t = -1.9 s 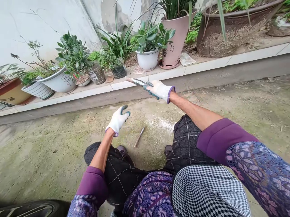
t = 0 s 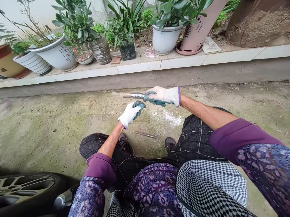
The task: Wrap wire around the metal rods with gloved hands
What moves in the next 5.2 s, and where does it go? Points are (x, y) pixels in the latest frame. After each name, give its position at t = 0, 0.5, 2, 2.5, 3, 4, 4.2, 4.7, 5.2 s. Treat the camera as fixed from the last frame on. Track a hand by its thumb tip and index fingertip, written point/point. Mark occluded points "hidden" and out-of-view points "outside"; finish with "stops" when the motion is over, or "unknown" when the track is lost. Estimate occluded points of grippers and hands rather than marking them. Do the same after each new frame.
long rod wrapped with a thick silver wire coil: (145, 96) (154, 121) (143, 98) (146, 100) (148, 101) (148, 103) (148, 103) (143, 104) (152, 113)
short rod with a small silver wire coil: (145, 135) hidden (143, 128) (138, 128) (137, 123) (136, 132) (142, 129) (139, 125) (134, 131)
left hand: (143, 107)/(143, 108) (146, 118)/(147, 119) (142, 108)/(143, 108) (142, 117)/(145, 117) (142, 109)/(142, 110) (144, 115)/(145, 115) (143, 109)/(143, 110) (139, 108)/(138, 111) (143, 115)/(144, 115)
right hand: (144, 100)/(146, 103) (150, 117)/(157, 118) (141, 102)/(144, 104) unknown

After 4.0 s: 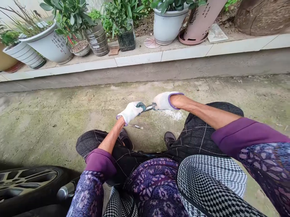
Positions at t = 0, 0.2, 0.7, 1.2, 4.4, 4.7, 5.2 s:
long rod wrapped with a thick silver wire coil: (148, 97) (148, 97) (143, 98) (152, 108) (147, 97) (142, 93) (147, 96)
short rod with a small silver wire coil: (136, 127) (142, 124) (138, 120) (133, 126) (141, 120) (136, 115) (137, 122)
left hand: (144, 110)/(145, 110) (143, 103)/(143, 104) (138, 103)/(138, 106) (142, 110)/(143, 109) (141, 104)/(140, 104) (137, 101)/(137, 100) (141, 107)/(142, 106)

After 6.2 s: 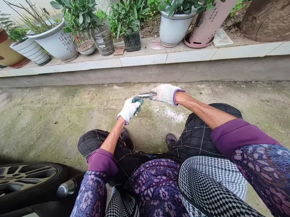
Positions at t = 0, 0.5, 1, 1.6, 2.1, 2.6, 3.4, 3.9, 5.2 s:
long rod wrapped with a thick silver wire coil: (150, 95) (150, 98) (155, 103) (146, 94) (158, 112) (153, 101) (152, 103) (155, 99) (157, 101)
left hand: (142, 102)/(142, 103) (142, 103)/(142, 103) (144, 109)/(145, 109) (138, 99)/(139, 99) (145, 114)/(147, 114) (142, 107)/(142, 108) (140, 103)/(140, 102) (144, 105)/(144, 105) (142, 104)/(143, 104)
right hand: (151, 99)/(153, 98) (149, 103)/(151, 103) (154, 106)/(155, 104) (145, 99)/(146, 99) (158, 115)/(162, 114) (155, 106)/(157, 105) (152, 108)/(155, 108) (155, 102)/(157, 102) (158, 105)/(160, 104)

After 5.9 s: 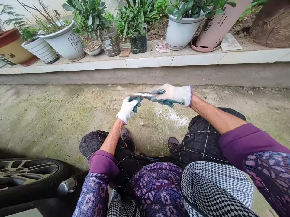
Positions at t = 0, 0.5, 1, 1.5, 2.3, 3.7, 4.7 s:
long rod wrapped with a thick silver wire coil: (151, 96) (161, 104) (150, 95) (151, 99) (150, 99) (158, 107) (155, 107)
left hand: (139, 101)/(140, 101) (147, 107)/(146, 107) (140, 99)/(138, 99) (140, 101)/(139, 99) (145, 99)/(144, 97) (151, 112)/(150, 110) (148, 111)/(148, 109)
right hand: (150, 101)/(151, 101) (162, 107)/(165, 107) (149, 99)/(149, 100) (149, 99)/(145, 107) (145, 105)/(148, 105) (155, 111)/(159, 110) (153, 113)/(158, 112)

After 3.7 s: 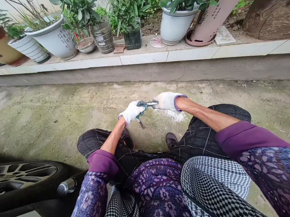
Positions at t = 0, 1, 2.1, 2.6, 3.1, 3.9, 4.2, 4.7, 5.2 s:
long rod wrapped with a thick silver wire coil: (154, 104) (150, 104) hidden (146, 100) (147, 94) (150, 96) (151, 91) (146, 84) (143, 83)
short rod with a small silver wire coil: (140, 123) (139, 122) (141, 123) (138, 123) (141, 120) (139, 121) (141, 126) (134, 114) (136, 118)
left hand: (147, 109)/(146, 107) (143, 108)/(144, 106) (143, 100)/(142, 101) (141, 103)/(143, 97) (142, 96)/(137, 99) (142, 95)/(139, 98) (145, 89)/(141, 93) (138, 78)/(135, 83) (132, 80)/(130, 84)

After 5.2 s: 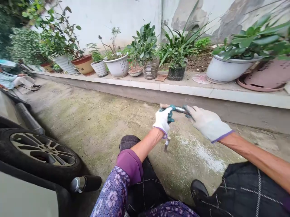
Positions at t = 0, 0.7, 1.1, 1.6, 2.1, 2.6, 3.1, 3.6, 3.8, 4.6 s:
long rod wrapped with a thick silver wire coil: (182, 110) (187, 107) (184, 108) (180, 113) (185, 109) (182, 109) (189, 130) (188, 120) stops
short rod with a small silver wire coil: (167, 143) (174, 140) (176, 141) (174, 143) (171, 139) (173, 141) (170, 142) (167, 144) (171, 144) (176, 143)
left hand: (173, 106)/(169, 108) (183, 107)/(178, 107) (179, 104)/(177, 105) (175, 103)/(175, 105) (176, 111)/(175, 111) (177, 115)/(178, 114) (177, 128)/(177, 127) (182, 132)/(181, 130) (180, 121)/(179, 121) (180, 123)/(180, 121)
right hand: (188, 115)/(184, 109) (187, 111)/(187, 110) (183, 113)/(182, 109) (179, 115)/(179, 115) (187, 114)/(187, 110) (183, 112)/(185, 111) (190, 132)/(189, 136) unknown

